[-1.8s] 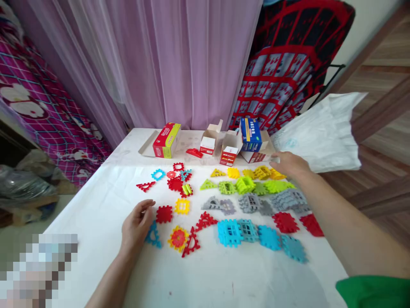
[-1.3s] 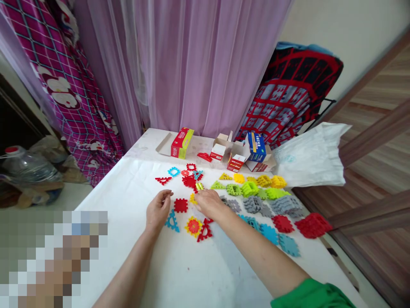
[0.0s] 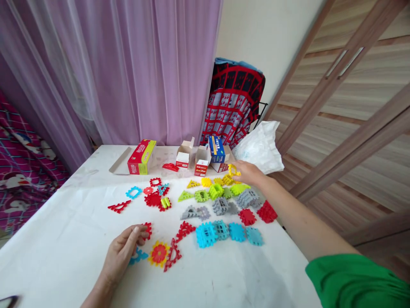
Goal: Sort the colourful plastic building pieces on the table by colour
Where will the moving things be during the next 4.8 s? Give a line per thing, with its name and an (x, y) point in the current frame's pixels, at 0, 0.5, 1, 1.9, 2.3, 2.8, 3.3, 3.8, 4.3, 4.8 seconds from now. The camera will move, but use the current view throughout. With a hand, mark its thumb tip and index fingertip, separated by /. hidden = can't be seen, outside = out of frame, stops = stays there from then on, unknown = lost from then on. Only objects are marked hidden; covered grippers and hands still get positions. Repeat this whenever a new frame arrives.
yellow square window piece: (234, 171) (240, 175) stops
lime green ridged piece: (166, 203) (166, 203) (166, 203) (165, 202) (161, 204) (139, 223) (141, 220) (181, 207) stops
left hand: (140, 228)/(146, 229) (143, 227)/(145, 230) (144, 226)/(145, 230) (114, 225)/(126, 229) (118, 223)/(128, 227) (119, 224)/(122, 219) (146, 223)/(137, 217) (178, 212)/(179, 200) (165, 193)/(161, 190) (163, 195)/(162, 198)
right hand: (232, 178)/(227, 166) (245, 178)/(238, 170) unknown

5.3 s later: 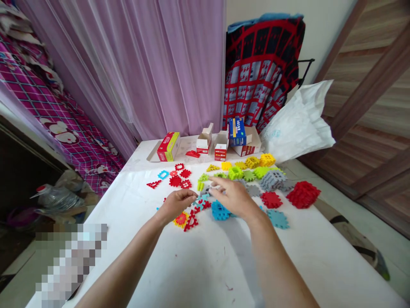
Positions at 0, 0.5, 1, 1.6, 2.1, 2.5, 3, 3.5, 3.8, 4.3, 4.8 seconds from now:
grey-blue triangle piece: (202, 201) (194, 209) (198, 220) (196, 218) (189, 229) (202, 230) (201, 223) stops
bright blue triangle piece: (163, 214) (163, 214) (163, 214) (167, 212) (186, 234) (201, 233) (200, 225) stops
red arched triangle piece: (191, 222) (191, 222) (191, 222) (191, 222) (187, 215) (184, 209) (180, 203) (180, 206) (180, 207) (182, 205) (192, 199)
yellow square with red gear: (181, 219) (181, 219) (181, 219) (181, 219) (181, 219) (181, 219) (167, 210) (173, 207) (174, 209) hidden hidden
left hand: (198, 197)/(196, 199) (197, 215)/(198, 216) (183, 216)/(186, 211) (165, 212)/(168, 213) (182, 233)/(187, 222) (198, 231)/(197, 229) (193, 218)/(192, 215) (181, 208)/(179, 205) (185, 211)/(177, 204) (182, 208)/(180, 207) (192, 200)/(193, 197)
right hand: (214, 189)/(209, 181) (203, 213)/(199, 216) (204, 220)/(200, 218) (202, 221)/(203, 220) (193, 226)/(191, 226) (219, 222)/(216, 221) (227, 222)/(224, 220) (231, 221)/(228, 219) (232, 220)/(229, 218) (246, 201)/(243, 199) (245, 202)/(242, 200)

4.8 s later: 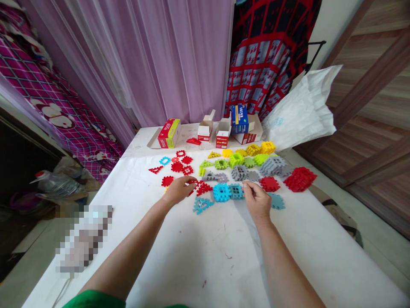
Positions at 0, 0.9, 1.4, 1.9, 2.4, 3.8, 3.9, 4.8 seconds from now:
red arched triangle piece: (194, 183) (205, 188) (203, 188) (196, 187) stops
red solid square piece: (167, 181) (167, 181) (167, 181) (167, 181) (168, 180) (237, 190) (262, 183) (272, 181)
left hand: (194, 184)/(195, 181) (204, 193)/(205, 181) (199, 193)/(200, 186) (197, 192)/(197, 183) (172, 183)/(165, 183) (216, 192)/(211, 190) (203, 186)/(200, 183) unknown
right hand: (245, 185)/(242, 184) (245, 185)/(241, 184) (244, 186)/(240, 185) (243, 186)/(240, 186) (241, 187)/(238, 187) (240, 197)/(239, 180) (259, 193)/(260, 176) (279, 191)/(272, 174)

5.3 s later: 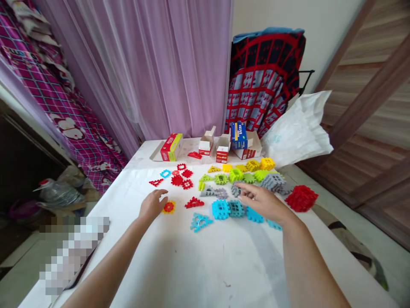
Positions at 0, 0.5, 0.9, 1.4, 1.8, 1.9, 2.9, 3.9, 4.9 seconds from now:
red solid square piece: (177, 180) (179, 179) (195, 178) (232, 189) (273, 197) (272, 197) stops
red square window piece: hidden hidden (178, 177) (178, 177) (178, 177) (178, 177) (177, 178) (213, 198) (296, 220)
left hand: (165, 197)/(167, 193) (178, 184)/(177, 184) (194, 180)/(190, 185) (221, 194)/(216, 195) (195, 195)/(191, 196) (189, 197)/(185, 197) (178, 183)/(175, 182) (214, 196)/(208, 199) (168, 198)/(166, 197)
right hand: (240, 196)/(233, 185) (245, 190)/(238, 182) (229, 192)/(224, 179) (236, 199)/(232, 181) (279, 204)/(273, 189) (278, 205)/(272, 190) (257, 184)/(253, 172) (218, 206)/(211, 193) (298, 226)/(291, 213)

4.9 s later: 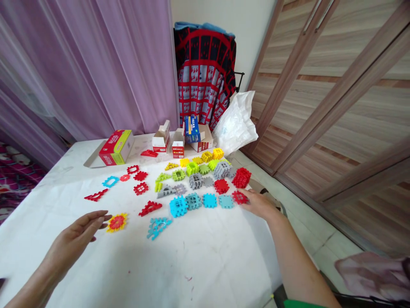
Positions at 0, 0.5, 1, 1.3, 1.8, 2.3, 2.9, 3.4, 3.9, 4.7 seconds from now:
red square window piece: (141, 188) (141, 188) (139, 188) (140, 185) (169, 200) (240, 195) (240, 198) stops
red solid square piece: (140, 175) (140, 175) (140, 175) (140, 175) (140, 175) (140, 175) (140, 175) (140, 175) (140, 175) (173, 205)
right hand: (241, 203)/(236, 193) (225, 191)/(220, 180) (202, 187)/(196, 178) (190, 191)/(184, 178) (173, 208)/(173, 194) (237, 196)/(247, 194) (237, 202)/(246, 200) (237, 199)/(252, 193) (227, 192)/(227, 184) (177, 214)/(179, 199)

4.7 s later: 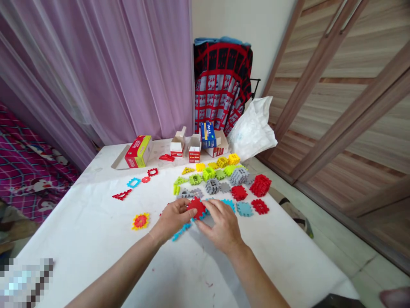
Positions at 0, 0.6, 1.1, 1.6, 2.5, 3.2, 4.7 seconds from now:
red solid square piece: (196, 208) (240, 189) stops
red open square frame piece: (152, 172) (152, 172) (152, 172) (152, 172) (179, 209) (195, 222) (154, 202)
left hand: (202, 211)/(194, 209) (172, 211)/(171, 207) (144, 200)/(143, 197) (153, 178)/(154, 176) (174, 205)/(176, 211) (189, 220)/(192, 224) (112, 218)/(117, 212)
right hand: (198, 217)/(200, 202) (240, 194)/(247, 190) (240, 195)/(245, 192) (240, 195)/(242, 190) (213, 214)/(214, 201) (204, 227)/(202, 213) (157, 209)/(158, 199)

